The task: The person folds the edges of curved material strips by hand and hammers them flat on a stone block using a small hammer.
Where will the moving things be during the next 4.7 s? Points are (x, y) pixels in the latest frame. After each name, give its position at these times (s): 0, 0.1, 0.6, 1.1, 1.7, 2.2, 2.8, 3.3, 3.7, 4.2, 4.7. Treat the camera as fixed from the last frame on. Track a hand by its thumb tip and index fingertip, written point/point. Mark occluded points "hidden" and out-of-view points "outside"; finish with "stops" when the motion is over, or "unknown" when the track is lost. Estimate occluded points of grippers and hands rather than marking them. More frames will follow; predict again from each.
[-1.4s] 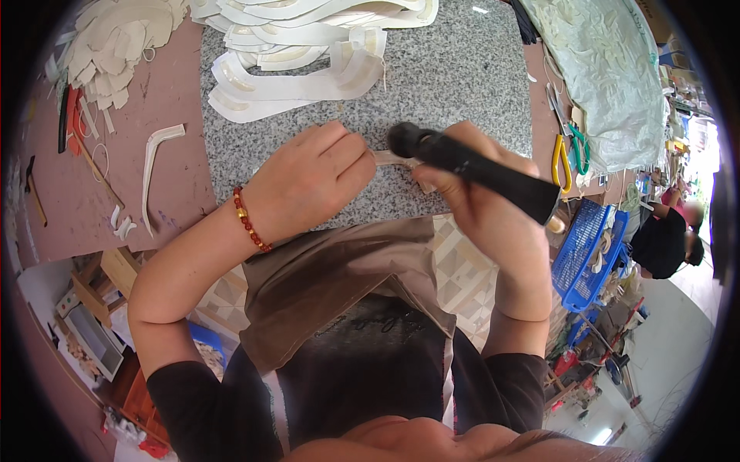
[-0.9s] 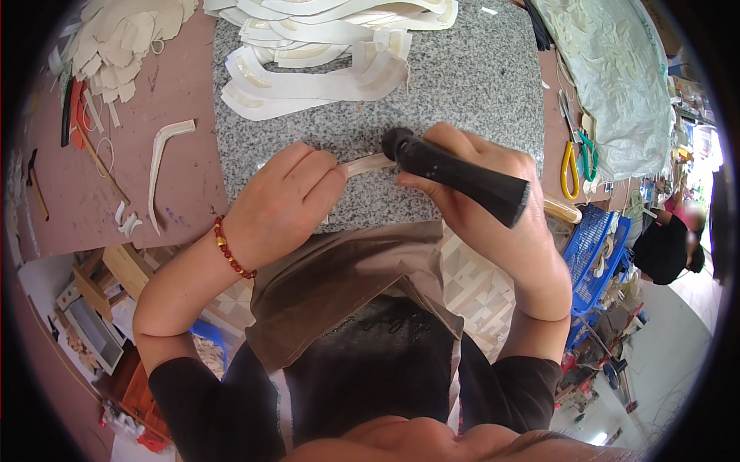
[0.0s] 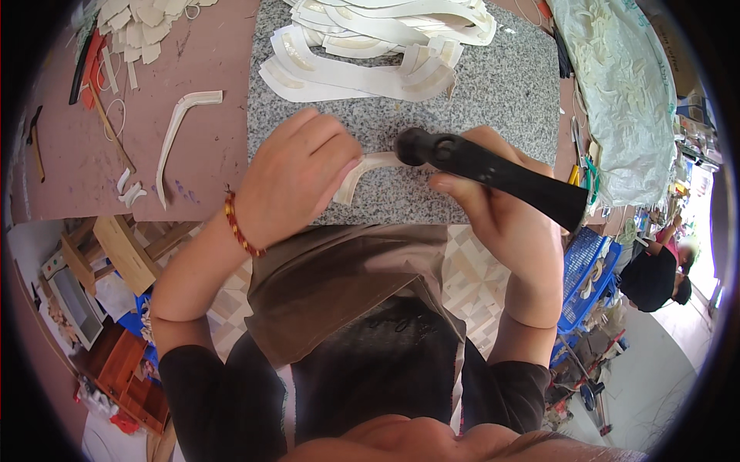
black-headed hammer with wooden handle: (486, 171) (477, 189) (454, 189) (440, 187) (434, 186) (438, 179) (422, 196) (406, 216) (533, 144) (528, 144) (524, 145)
narrow folded cream strip: (372, 161) (375, 166) (369, 167) (362, 177) (367, 172) (358, 176) (354, 183) (347, 194) (453, 198) (199, 127) (148, 103)
left hand: (346, 165)/(352, 150) (354, 161)/(363, 146) (344, 178)/(358, 163) (337, 182)/(355, 159) (345, 193)/(355, 170) (335, 198)/(336, 177) (336, 200)/(341, 182) (330, 212)/(331, 196) (419, 189)/(435, 168) (188, 139)/(191, 105) (420, 103)/(421, 84)
right hand: (421, 184)/(442, 164) (427, 193)/(447, 178) (408, 197)/(433, 173) (395, 195)/(417, 171) (390, 186)/(417, 162) (383, 192)/(410, 164) (379, 204)/(400, 175) (373, 212)/(388, 180) (501, 149)/(506, 141) (504, 144)/(507, 138) (505, 144)/(510, 136)

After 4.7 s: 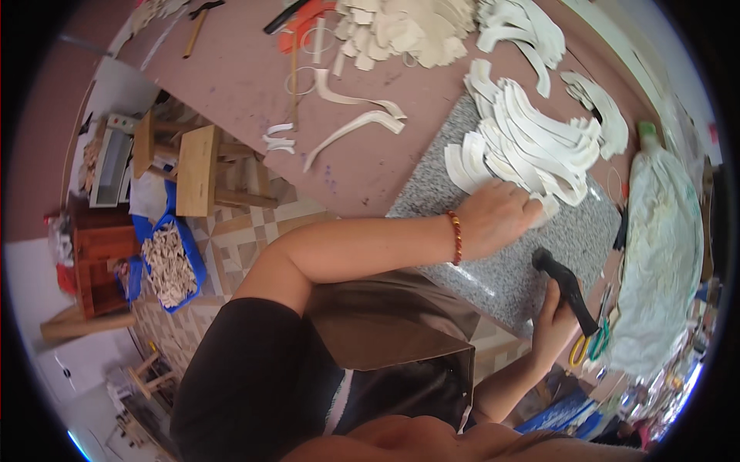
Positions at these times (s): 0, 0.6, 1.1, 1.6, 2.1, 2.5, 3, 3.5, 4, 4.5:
black-headed hammer with wooden handle: (565, 285) (564, 285) (562, 284) (560, 286) (558, 286) (560, 285) (566, 284) (553, 211) (550, 266) (551, 257)
wide curved white strip: (474, 179) (474, 179) (474, 179) (474, 179) (474, 179) (474, 179) (506, 203) (510, 212) (506, 213) (501, 213)
left hand: (515, 225)/(522, 213) (286, 148)/(291, 123) (326, 72)/(332, 58) (374, 35)/(418, 31) (368, 28)/(405, 24) (475, 164)/(487, 159) (502, 216)/(500, 202) (500, 197)/(497, 193) (501, 217)/(501, 207) (500, 214)/(499, 207)
right hand: (553, 279)/(559, 276) (552, 280)/(558, 281) (551, 280)/(557, 279) (550, 280)/(553, 280) (542, 279)/(550, 280) (542, 277)/(553, 277) (541, 272)/(556, 272) (542, 215)/(569, 206) (530, 257)/(549, 254) (526, 249)/(543, 246)

